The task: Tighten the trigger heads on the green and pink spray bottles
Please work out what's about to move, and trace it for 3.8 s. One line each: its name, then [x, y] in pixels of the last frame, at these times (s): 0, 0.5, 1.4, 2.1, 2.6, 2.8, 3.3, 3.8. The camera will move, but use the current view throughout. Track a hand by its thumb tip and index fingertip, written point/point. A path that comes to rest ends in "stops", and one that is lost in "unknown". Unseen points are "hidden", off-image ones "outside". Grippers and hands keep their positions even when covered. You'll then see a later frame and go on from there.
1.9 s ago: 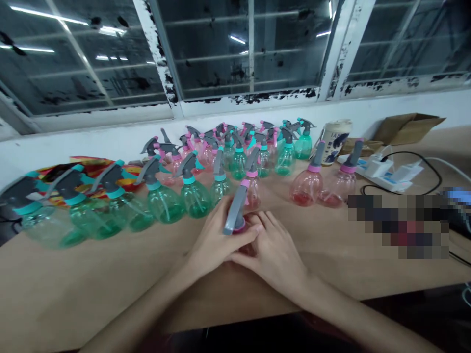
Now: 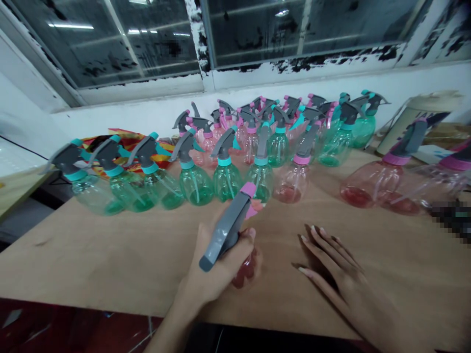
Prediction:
right hand: [305, 274]/[302, 237] [302, 272]/[297, 239] [284, 276]/[279, 243] [284, 276]/[279, 242] [285, 275]/[285, 238] stops

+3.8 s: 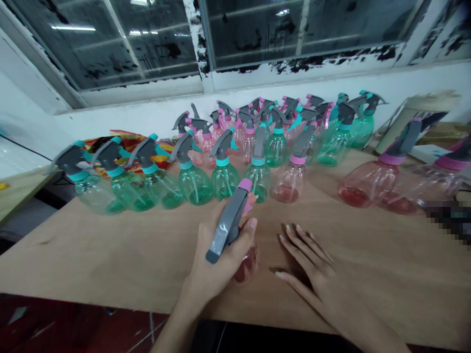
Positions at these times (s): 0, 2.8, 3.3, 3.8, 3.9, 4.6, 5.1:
pink spray bottle with grey trigger: [237, 238] [270, 236] [339, 216] [336, 179] [334, 175] [334, 165] [334, 165]
left hand: [253, 222]/[254, 204] [306, 231]/[284, 201] [372, 230]/[341, 181] [297, 232]/[297, 209] [290, 236]/[291, 216] [288, 229]/[288, 215] [293, 225]/[292, 214]
right hand: [283, 274]/[282, 237] [274, 292]/[278, 233] [326, 246]/[323, 219] [326, 188]/[340, 178] [325, 183]/[339, 175] [353, 176]/[359, 169] [369, 166]/[381, 162]

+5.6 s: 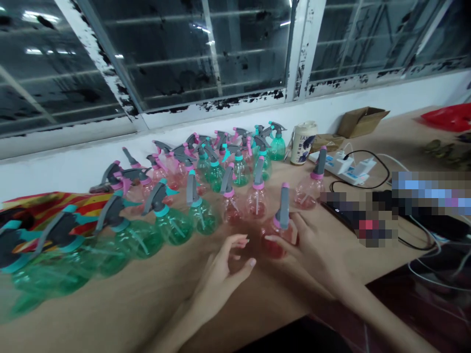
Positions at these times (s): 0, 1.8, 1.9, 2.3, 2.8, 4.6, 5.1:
pink spray bottle with grey trigger: [280, 230] [177, 297] [177, 297] [177, 296] [177, 294] [188, 282] [187, 282]
left hand: [250, 260]/[246, 240] [187, 268]/[187, 276] [188, 268]/[191, 267] unknown
right hand: [271, 233]/[284, 227] [254, 278]/[254, 245] [254, 278]/[254, 245] [251, 283]/[250, 251] [246, 293]/[242, 260] stops

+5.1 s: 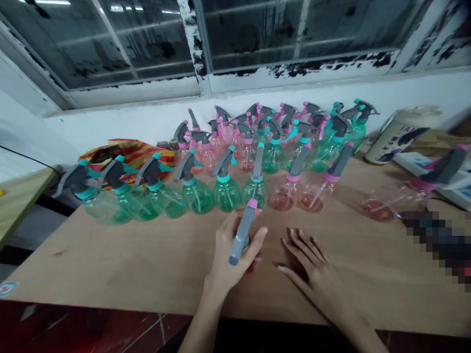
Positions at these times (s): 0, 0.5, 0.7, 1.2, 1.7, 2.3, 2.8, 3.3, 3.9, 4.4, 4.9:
pink spray bottle with grey trigger: [247, 243] [246, 243] [247, 243] [248, 244] [248, 243] [248, 244] [250, 244] [277, 251] [333, 248] [369, 199] [360, 185]
right hand: [282, 268]/[283, 241] [283, 269]/[284, 241] [283, 268]/[283, 241] [283, 268]/[283, 240] [283, 268]/[283, 239] [283, 268]/[284, 239] [279, 278]/[282, 241] [270, 287]/[277, 245] [326, 271]/[338, 239] [362, 218]/[374, 195] [353, 200]/[368, 183]

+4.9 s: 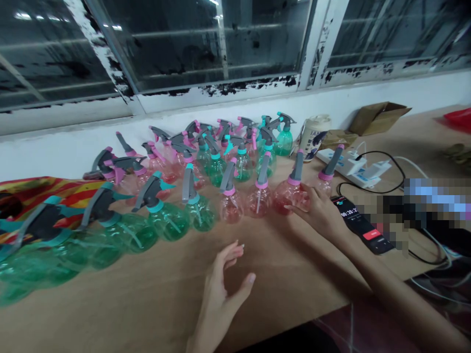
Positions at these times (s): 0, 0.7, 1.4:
right hand: [288, 204]/[298, 186] [324, 192]/[337, 182] [323, 187]/[329, 182]

